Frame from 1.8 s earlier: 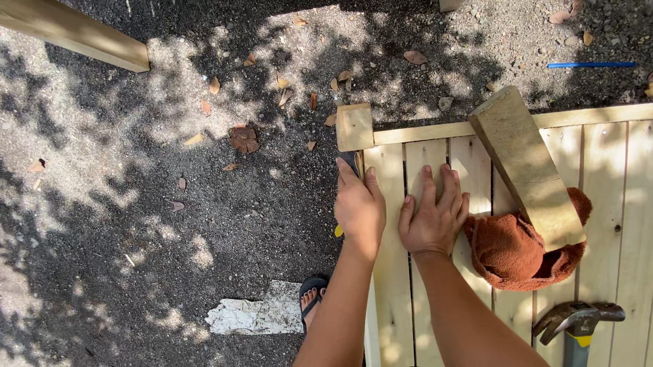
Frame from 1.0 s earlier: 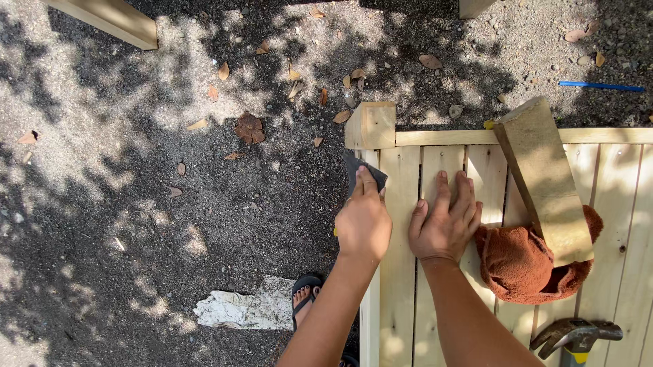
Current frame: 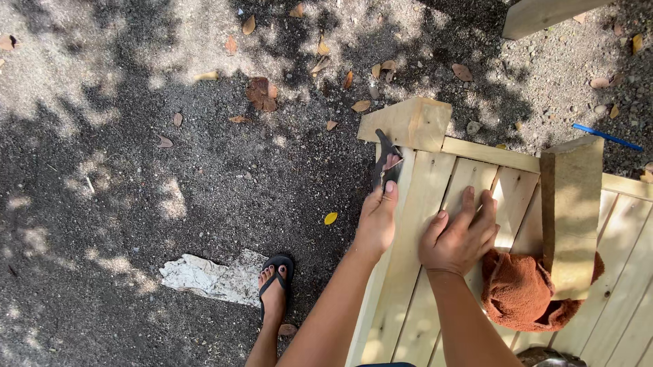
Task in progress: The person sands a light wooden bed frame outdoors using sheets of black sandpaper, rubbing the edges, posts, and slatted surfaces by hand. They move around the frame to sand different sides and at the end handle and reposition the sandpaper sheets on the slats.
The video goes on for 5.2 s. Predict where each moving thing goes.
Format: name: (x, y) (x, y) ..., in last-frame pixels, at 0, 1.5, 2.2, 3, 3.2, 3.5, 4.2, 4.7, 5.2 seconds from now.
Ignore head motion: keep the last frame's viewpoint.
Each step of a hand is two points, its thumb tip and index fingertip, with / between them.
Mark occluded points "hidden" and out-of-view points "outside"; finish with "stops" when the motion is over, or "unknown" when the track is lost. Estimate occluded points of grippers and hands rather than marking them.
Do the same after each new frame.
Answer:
black sandpaper sheet: (386, 161) (371, 191) (351, 271) (360, 228) (363, 221) (364, 231) (370, 214) (371, 206) (369, 206)
left hand: (389, 180)/(395, 163) (374, 196)/(383, 204) (355, 264)/(369, 262) (363, 234)/(370, 246) (366, 227)/(374, 240) (364, 245)/(368, 258) (371, 224)/(376, 239) (371, 222)/(377, 231) (370, 220)/(377, 231)

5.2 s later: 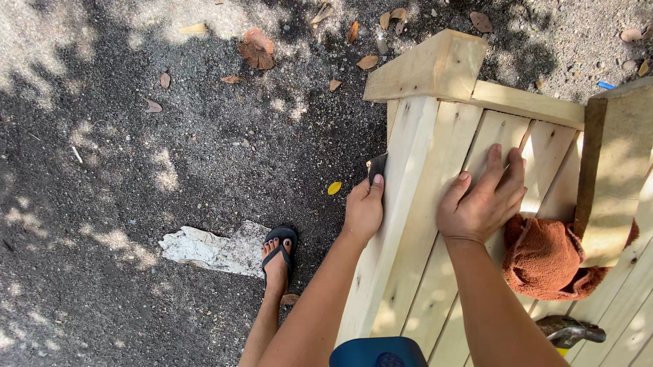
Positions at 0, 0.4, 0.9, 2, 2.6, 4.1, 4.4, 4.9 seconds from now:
black sandpaper sheet: (377, 167) (372, 190) (367, 206) (362, 237) (366, 209) (365, 208) (383, 148) (386, 156)
left hand: (378, 182)/(385, 195) (374, 202)/(374, 218) (367, 225)/(368, 242) (366, 258)/(372, 270) (367, 219)/(375, 227) (369, 212)/(375, 221) (384, 170)/(390, 181) (391, 176)/(396, 181)

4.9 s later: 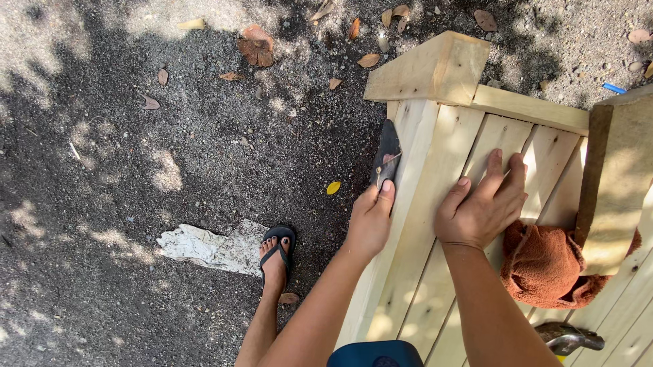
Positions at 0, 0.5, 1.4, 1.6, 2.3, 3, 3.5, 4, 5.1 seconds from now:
black sandpaper sheet: (387, 155) (362, 224) (373, 184) (369, 199) (367, 209) (373, 184) (365, 205) (366, 205) (359, 262)
left hand: (392, 175)/(396, 180) (365, 248)/(374, 236) (375, 206)/(376, 224) (370, 210)/(379, 223) (368, 226)/(380, 235) (375, 191)/(386, 195) (368, 207)/(379, 219) (369, 210)/(380, 216) (364, 282)/(366, 258)
right hand: (462, 181)/(498, 152) (466, 183)/(501, 156) (464, 182)/(497, 157) (462, 185)/(497, 155) (463, 186)/(496, 156) (462, 188)/(496, 159) (460, 189)/(495, 160) (459, 189)/(494, 161) (424, 245)/(453, 223)

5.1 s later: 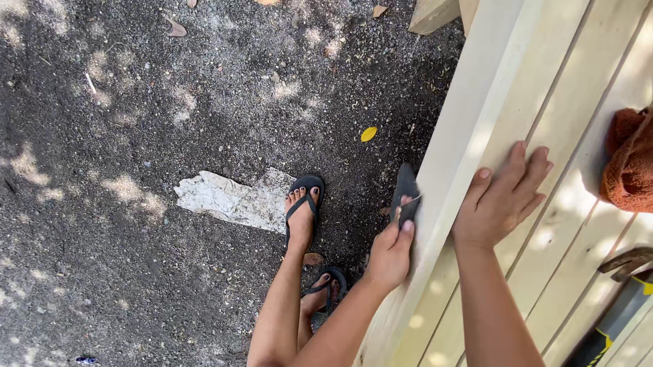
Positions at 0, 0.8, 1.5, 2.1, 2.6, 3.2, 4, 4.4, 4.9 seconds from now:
black sandpaper sheet: (406, 197) (391, 230) (414, 224) (379, 259) (417, 158) (464, 70) (353, 267) outside outside
left hand: (413, 217)/(412, 194) (403, 244)/(403, 224) (329, 201)/(327, 198) (335, 200)/(324, 196) (419, 165)/(427, 174) (455, 109)/(459, 111) (365, 275)/(372, 267) outside outside/(324, 358)
right hand: (485, 171)/(520, 146) (481, 170)/(517, 142) (477, 175)/(515, 148) (471, 182)/(509, 157) (469, 186)/(506, 164) (455, 197)/(488, 175) (423, 278)/(442, 268) outside outside

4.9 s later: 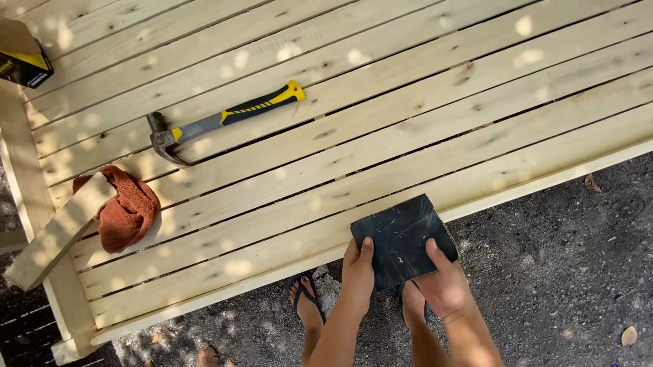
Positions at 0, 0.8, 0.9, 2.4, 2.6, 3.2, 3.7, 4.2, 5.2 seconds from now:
black sandpaper sheet: (403, 243) (442, 301) (403, 266) (337, 297) (470, 255) (449, 246) (347, 280) (350, 278) (526, 212)
left hand: (368, 237)/(371, 229) (348, 223)/(354, 199) (363, 215)/(373, 191) (372, 213)/(379, 186) (368, 214)/(374, 187) (354, 212)/(359, 185) (351, 213)/(357, 184) (353, 214)/(361, 186) (383, 195)/(395, 175)
right hand: (435, 243)/(424, 227) (425, 292)/(440, 289) (407, 269)/(415, 259) (409, 295)/(403, 296) (446, 260)/(417, 237) (424, 257)/(403, 235) (389, 284)/(377, 273) (333, 266)/(364, 271) (474, 229)/(477, 209)

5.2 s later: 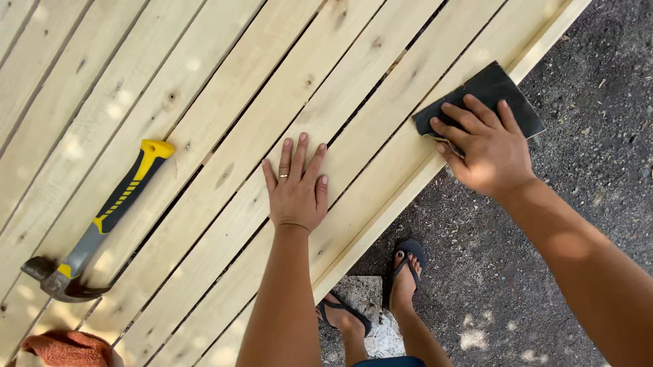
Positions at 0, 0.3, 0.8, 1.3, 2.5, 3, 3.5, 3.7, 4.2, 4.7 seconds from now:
black sandpaper sheet: (477, 110) (367, 217) (387, 159) (259, 309) (294, 210) (218, 299) (283, 213) (195, 311) (272, 140) (149, 296)
left hand: (321, 174)/(322, 145) (255, 237)/(248, 218) (215, 315)/(183, 310) (194, 344)/(167, 337) (194, 350)/outside outside outside outside (187, 347)/outside (199, 357)/outside
right hand: (432, 159)/(426, 135) (338, 257)/(334, 228) (376, 185)/(381, 178) (268, 343)/(249, 324) (328, 233)/(302, 240) (251, 310)/(244, 314) (313, 236)/(300, 239) (224, 331)/(214, 336) (296, 182)/(266, 167) (182, 320)/(140, 322)

